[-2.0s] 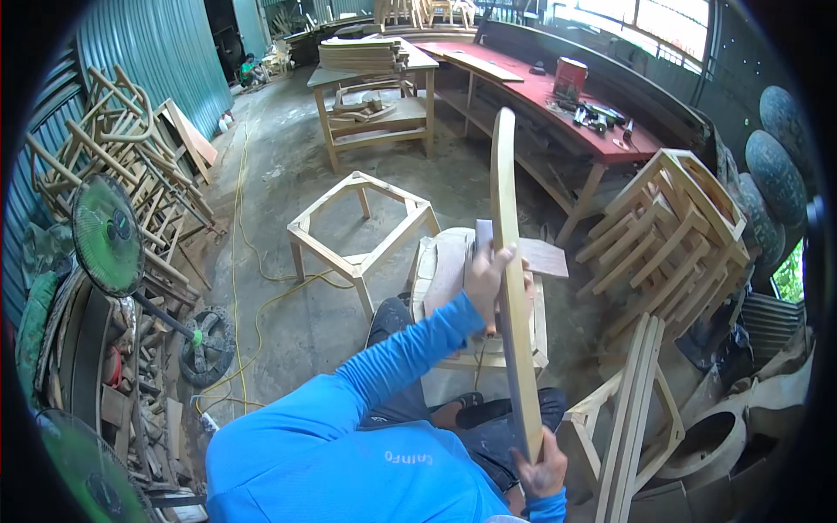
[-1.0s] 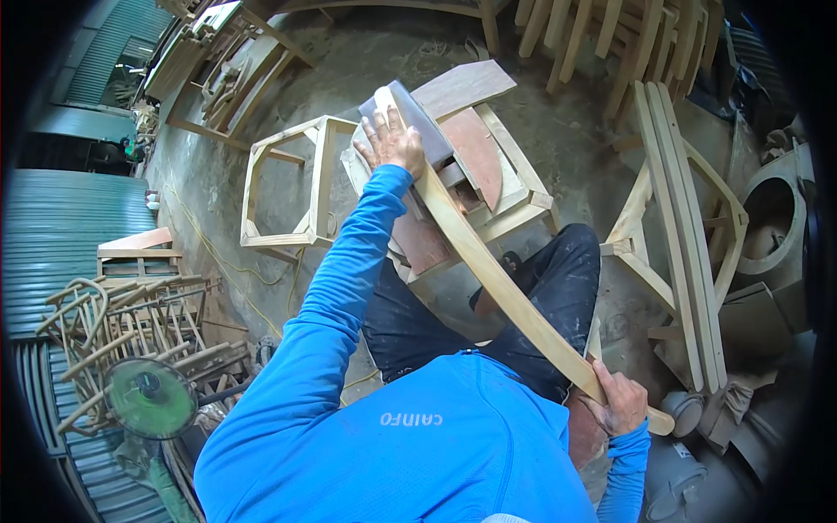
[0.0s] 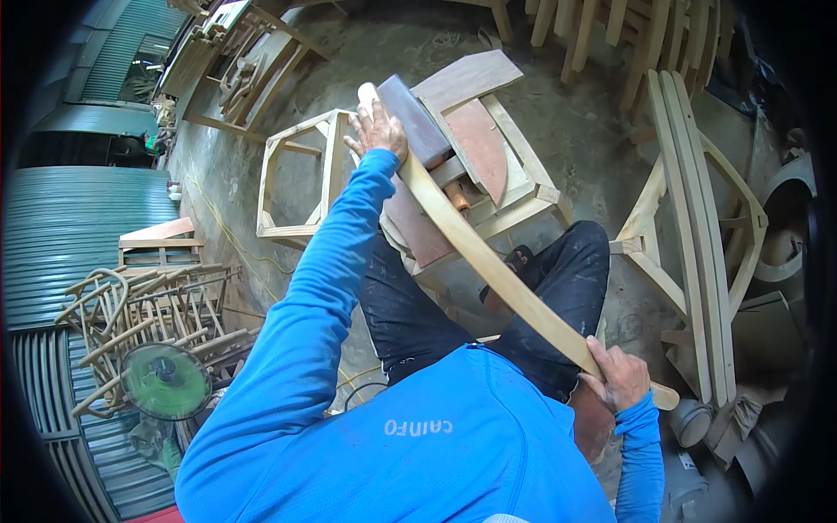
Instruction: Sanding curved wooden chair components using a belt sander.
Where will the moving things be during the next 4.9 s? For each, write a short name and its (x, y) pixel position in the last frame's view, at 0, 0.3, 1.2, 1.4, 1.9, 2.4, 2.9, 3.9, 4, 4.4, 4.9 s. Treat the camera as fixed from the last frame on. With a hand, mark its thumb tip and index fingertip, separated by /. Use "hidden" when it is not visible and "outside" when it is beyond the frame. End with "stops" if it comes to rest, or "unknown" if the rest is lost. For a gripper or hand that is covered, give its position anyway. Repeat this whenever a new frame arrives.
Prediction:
long curved wooden chair rail: (476, 252) (483, 266) (405, 139) (412, 138) (449, 215) (415, 148) (417, 146) (393, 104) (383, 100) (359, 58) (364, 75)
right hand: (589, 381)/(594, 340) (599, 407)/(604, 373) (509, 281)/(493, 239) (483, 248)/(470, 202) (573, 368)/(568, 332) (530, 296)/(533, 255) (507, 275)/(513, 236) (444, 202)/(445, 167) (429, 182)/(431, 148) (401, 122)/(405, 94) (416, 145)/(415, 112)

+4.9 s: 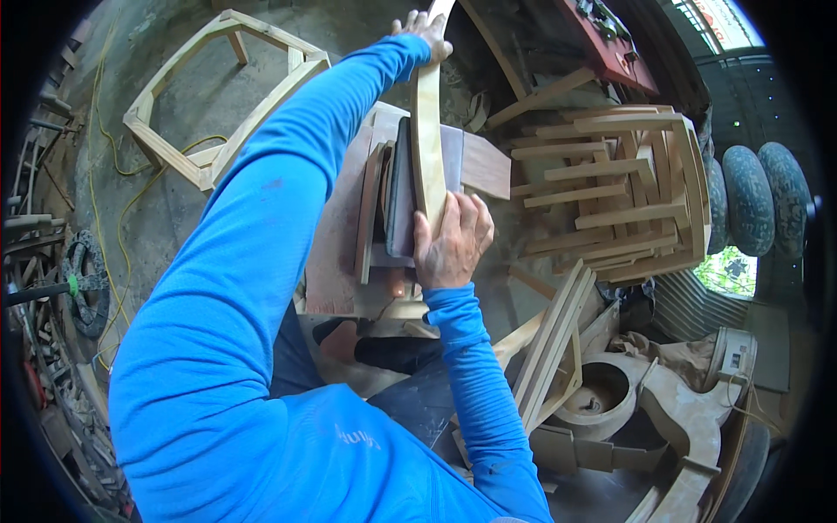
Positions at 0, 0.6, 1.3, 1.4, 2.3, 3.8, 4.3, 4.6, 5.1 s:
long curved wooden chair rail: (428, 86) (431, 314) (430, 101) (436, 87) (432, 162) (431, 264) (427, 208) (427, 304) (415, 372)
left hand: (446, 44)/(439, 13) (445, 299)/(441, 246) (452, 59)/(438, 28) (461, 46)/(452, 22) (443, 120)/(435, 77) (443, 92)/(443, 57) (441, 45)/(438, 17) (434, 162)/(431, 112) (424, 251)/(426, 197)
right hand: (419, 219)/(452, 194) (423, 455)/(443, 440) (419, 235)/(449, 211) (424, 210)/(454, 185) (442, 322)/(467, 295) (470, 440)/(488, 414) (458, 390)/(479, 365) (483, 454)/(488, 443) (473, 486)/(478, 478)

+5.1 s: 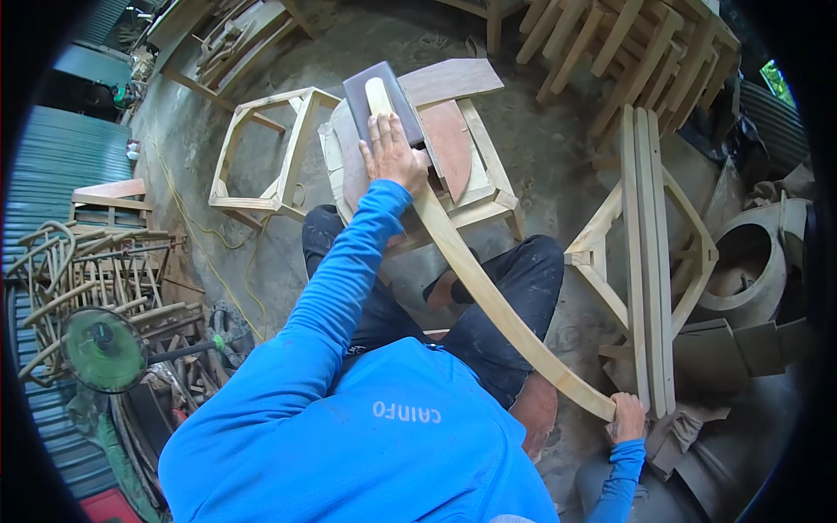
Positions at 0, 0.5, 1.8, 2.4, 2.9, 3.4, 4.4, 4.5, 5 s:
long curved wooden chair rail: (464, 265) (454, 263) (434, 232) (396, 167) (380, 112) (368, 79) (376, 102) (394, 123) (393, 151)
left hand: (414, 154)/(388, 118) (412, 152)/(391, 116) (397, 137)/(375, 105) (376, 91)/(360, 66) (372, 38)/(358, 20) (362, 26)/(348, 16) (388, 87)/(350, 69) (417, 124)/(373, 96) (400, 118)/(384, 94)
right hand: (611, 417)/(613, 403) (598, 422)/(601, 407) (545, 382)/(552, 350) (507, 334)/(512, 297) (450, 252)/(457, 215) (406, 170)/(414, 137) (429, 204)/(440, 172) (456, 261)/(474, 231) (447, 317)/(468, 281)

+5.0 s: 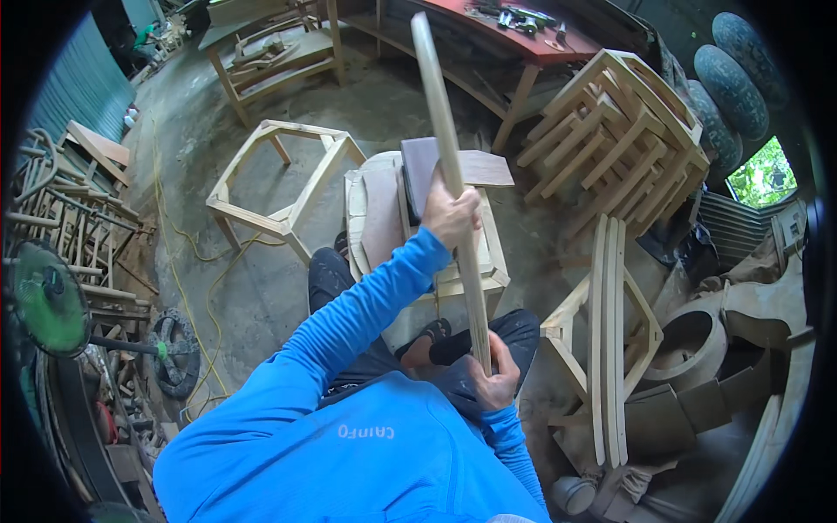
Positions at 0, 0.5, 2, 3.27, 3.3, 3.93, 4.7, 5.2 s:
long curved wooden chair rail: (460, 216) (506, 262) (455, 286) (446, 239) (443, 235) (453, 284) (436, 190) (441, 233)
left hand: (479, 193)/(462, 169) (493, 263)/(495, 249) (448, 211)/(435, 177) (424, 135)/(416, 110) (421, 127)/(412, 103) (445, 221)/(436, 185) (433, 123)/(425, 101) (437, 190)/(424, 159)
right hand: (466, 359)/(487, 331) (616, 357)/(644, 338) (514, 436)/(530, 409) (495, 355)/(508, 318) (490, 345)/(503, 307) (511, 436)/(521, 403) (466, 304)/(474, 267) (470, 328)/(474, 289)

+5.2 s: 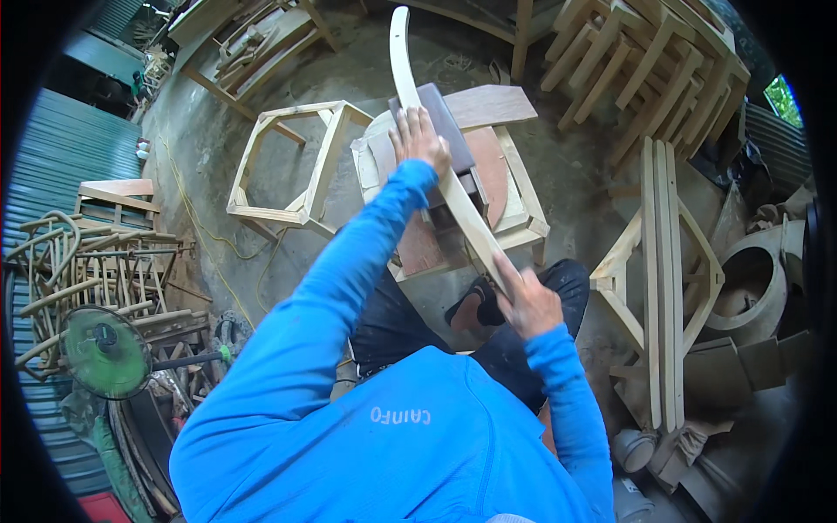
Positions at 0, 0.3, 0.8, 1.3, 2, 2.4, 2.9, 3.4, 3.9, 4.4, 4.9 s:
long curved wooden chair rail: (452, 191) (471, 239) (431, 145) (413, 89) (384, 54) (380, 59) (476, 193) (482, 223) (414, 104) (391, 62) (382, 75)
left hand: (441, 139)/(417, 108) (461, 182)/(437, 144) (429, 94)/(412, 67) (413, 52)/(396, 33) (382, 27)/(363, 16) (387, 36)/(367, 25) (473, 159)/(442, 121) (480, 179)/(445, 137) (419, 63)/(398, 41) (399, 39)/(377, 24) (392, 57)/(367, 42)
right hand: (502, 296)/(499, 253) (531, 373)/(548, 332) (492, 291)/(509, 256) (477, 204)/(483, 168) (418, 116)/(430, 90) (429, 138)/(441, 110) (541, 340)/(553, 304) (548, 389)/(566, 362) (473, 240)/(483, 209) (423, 126)/(432, 101) (428, 145)/(438, 117)

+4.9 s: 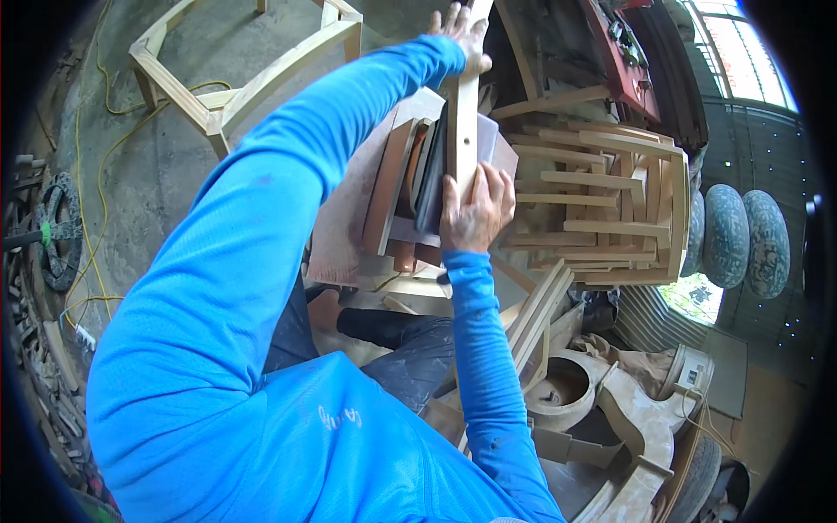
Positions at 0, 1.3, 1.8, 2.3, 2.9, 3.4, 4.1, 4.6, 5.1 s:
long curved wooden chair rail: (467, 68) (486, 83) (456, 274) (428, 332) (435, 381) (450, 393) (468, 408) (478, 396) (469, 307)
left hand: (484, 57)/(479, 17) (510, 125)/(502, 87) (474, 295)/(473, 250) (455, 278)/(473, 235) (465, 252)/(481, 209) (470, 236)/(489, 193) (488, 216)/(498, 170) (481, 204)/(490, 161) (494, 86)/(505, 56)
right hand: (447, 184)/(479, 168) (480, 216)/(513, 177) (447, 428)/(471, 395) (446, 478)/(462, 473) (435, 521)/(464, 516) outside outside outside (456, 515)/(470, 510)

